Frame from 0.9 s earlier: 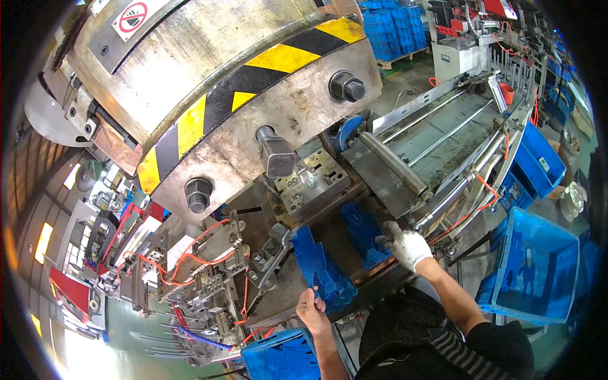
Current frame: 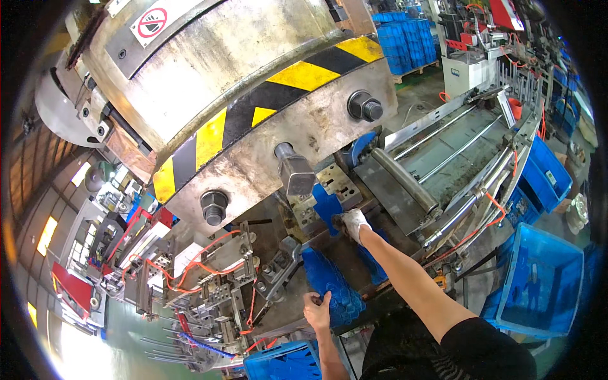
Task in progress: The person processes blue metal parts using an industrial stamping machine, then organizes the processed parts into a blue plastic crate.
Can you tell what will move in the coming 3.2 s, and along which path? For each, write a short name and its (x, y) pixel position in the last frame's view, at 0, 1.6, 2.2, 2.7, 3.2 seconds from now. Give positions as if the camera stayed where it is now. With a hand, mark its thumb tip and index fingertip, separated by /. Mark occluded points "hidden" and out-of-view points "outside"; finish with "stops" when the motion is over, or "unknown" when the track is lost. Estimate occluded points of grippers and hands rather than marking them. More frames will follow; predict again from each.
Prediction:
flat blue metal part: (328, 207) (340, 220) (371, 257) stops
flat blue metal part: hidden (318, 282) (337, 252) (329, 209) (324, 210)
left hand: (329, 295)/(317, 298) (307, 308)/(311, 312) (335, 289)/(339, 292) (327, 299)/(315, 298) (323, 301)/(316, 303)
right hand: (339, 219)/(338, 224) (357, 225)/(356, 227) (353, 271)/(348, 265) (351, 226)/(350, 225) (344, 226)/(346, 225)

